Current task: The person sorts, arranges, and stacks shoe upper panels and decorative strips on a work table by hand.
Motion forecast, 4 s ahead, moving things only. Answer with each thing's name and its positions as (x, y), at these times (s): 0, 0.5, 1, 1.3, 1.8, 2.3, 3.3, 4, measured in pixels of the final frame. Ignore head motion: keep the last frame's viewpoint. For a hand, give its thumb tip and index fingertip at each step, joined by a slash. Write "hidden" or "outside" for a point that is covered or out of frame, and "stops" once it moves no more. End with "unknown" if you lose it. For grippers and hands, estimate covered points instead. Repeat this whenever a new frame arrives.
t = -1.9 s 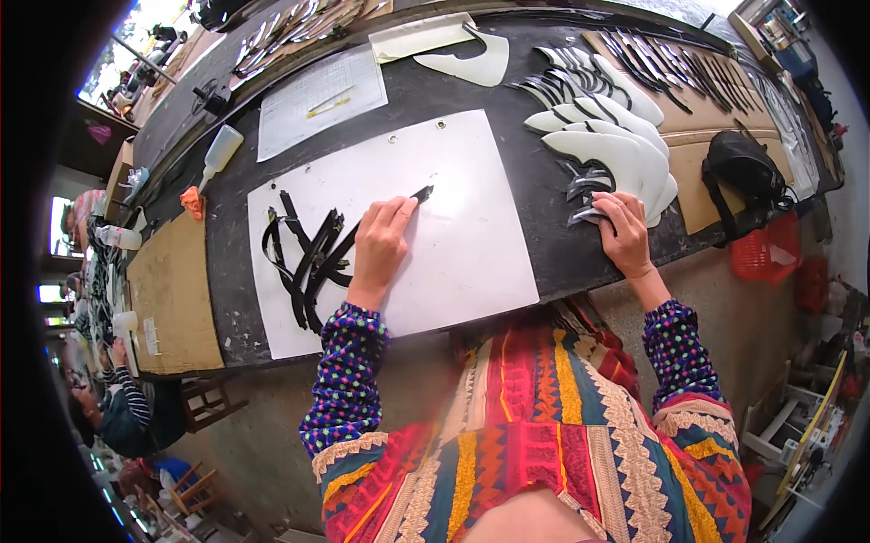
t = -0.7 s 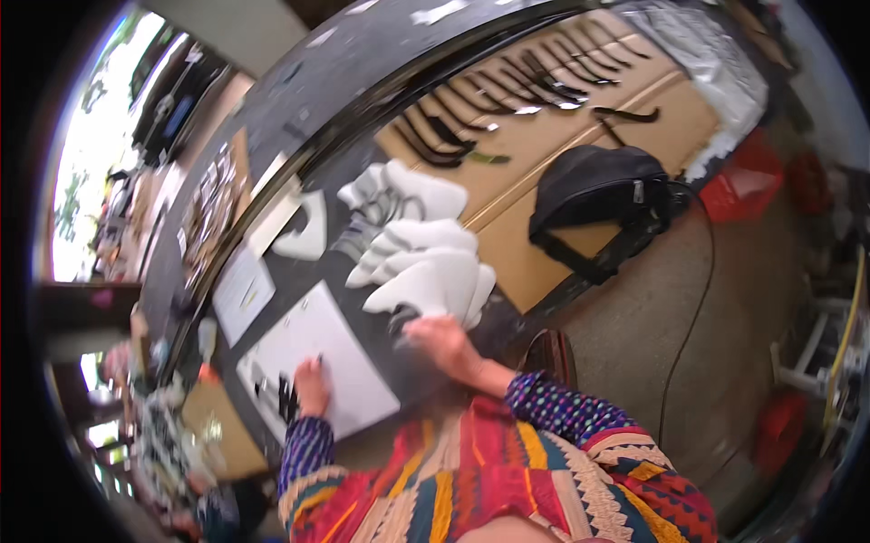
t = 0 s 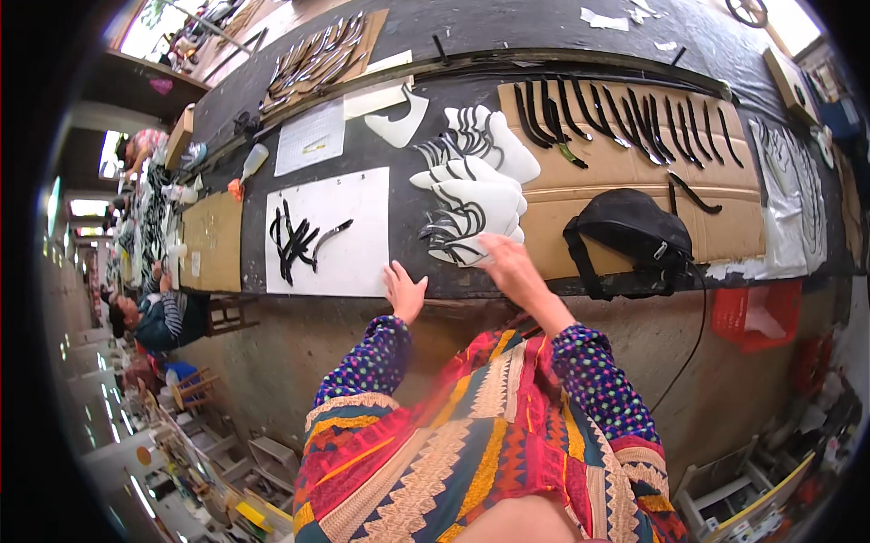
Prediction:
stack of white shoe panels with black trim: (473, 214) (469, 206) (462, 202) (461, 206) (458, 220) (478, 231) (473, 226) (513, 209)
stack of white shoe panels with black trim: (483, 143) (477, 144) (490, 154) (496, 145) (509, 147) (531, 177) (538, 161) (580, 199)
left hand: (424, 276)/(396, 261) (474, 260)/(467, 275) (476, 263)/(465, 272) (477, 257)/(465, 259) (464, 267)/(442, 257) (468, 282)/(454, 276) (492, 267)/(492, 258) (541, 242)/(533, 222)
right hand: (485, 260)/(484, 235) (488, 157)/(488, 131) (466, 140)/(455, 118) (495, 127)/(476, 126) (518, 128)/(489, 127) (548, 138)/(527, 142) (550, 126)/(535, 107) (573, 187)/(555, 182)

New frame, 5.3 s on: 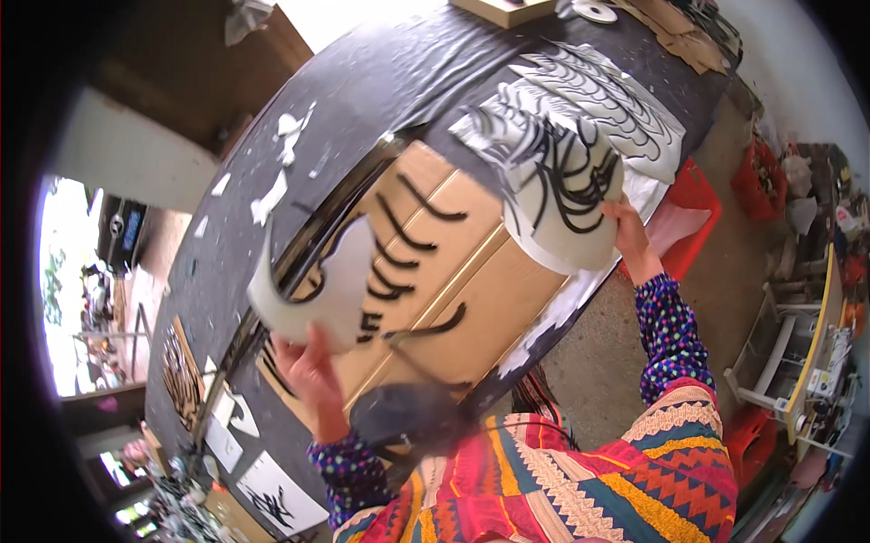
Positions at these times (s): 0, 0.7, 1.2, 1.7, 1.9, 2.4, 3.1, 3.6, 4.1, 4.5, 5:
stack of white shoe panels with black trim: (560, 197) (579, 186) stops
long fanned batch of trimmed shoe panels: (605, 102) (605, 102) (609, 110) (605, 102) (601, 101) (607, 96) (523, 30) (231, 424) (313, 464) (290, 470) (290, 470)
single white shoe panel: hidden hidden hidden hidden hidden hidden hidden hidden hidden (567, 159) (606, 131)
left hand: (314, 325)/(299, 310) (569, 169)/(548, 153) (590, 109)/(585, 107) (592, 91)/(590, 93) (598, 93)/(582, 92) (607, 89)/(592, 89) (517, 33)/(507, 26) (225, 437)/(225, 430) (333, 493)/(331, 491) (295, 458)/(279, 456) (505, 123)/(498, 112)
right hand: (600, 208)/(586, 185) (626, 165)/(642, 142) (624, 147)/(642, 131) (613, 146)/(634, 126) (617, 144)/(638, 123) (621, 132)/(632, 110) (600, 79)/(587, 43) (284, 394)/(241, 398) (344, 495)/(322, 492) (444, 305)/(427, 295) (591, 142)/(607, 128)

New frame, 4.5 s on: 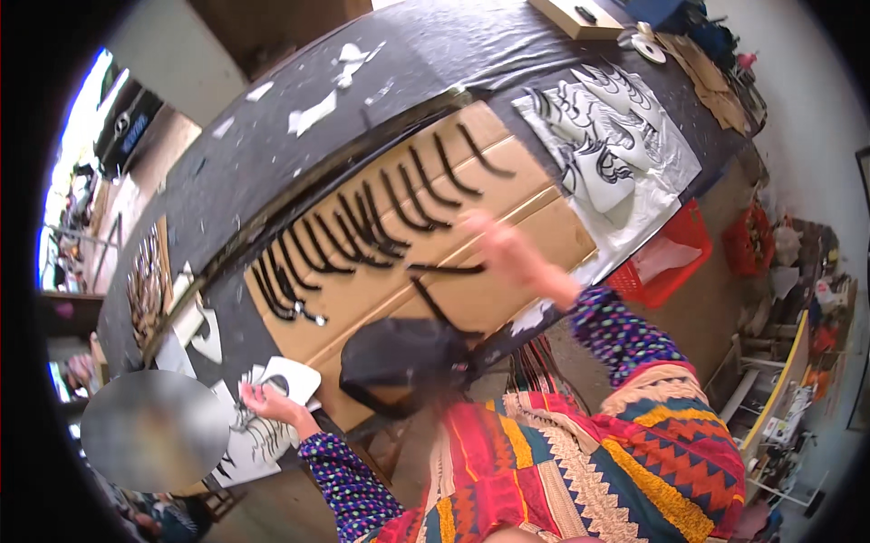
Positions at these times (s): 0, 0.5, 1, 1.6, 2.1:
single white shoe panel: (628, 138) (642, 143) (652, 95) hidden hidden
small stack of trimmed shoe panels: (601, 92) (601, 92) (595, 103) (587, 93) (567, 73)
left hand: (266, 383)/(247, 377) (564, 110)/(559, 100) (604, 106)/(590, 87) (592, 100)/(577, 90) (572, 79)/(556, 75)
right hand: (489, 236)/(475, 223) (622, 152)/(638, 146) (637, 108)/(654, 95) (614, 106)/(619, 91) (602, 88)/(612, 79)

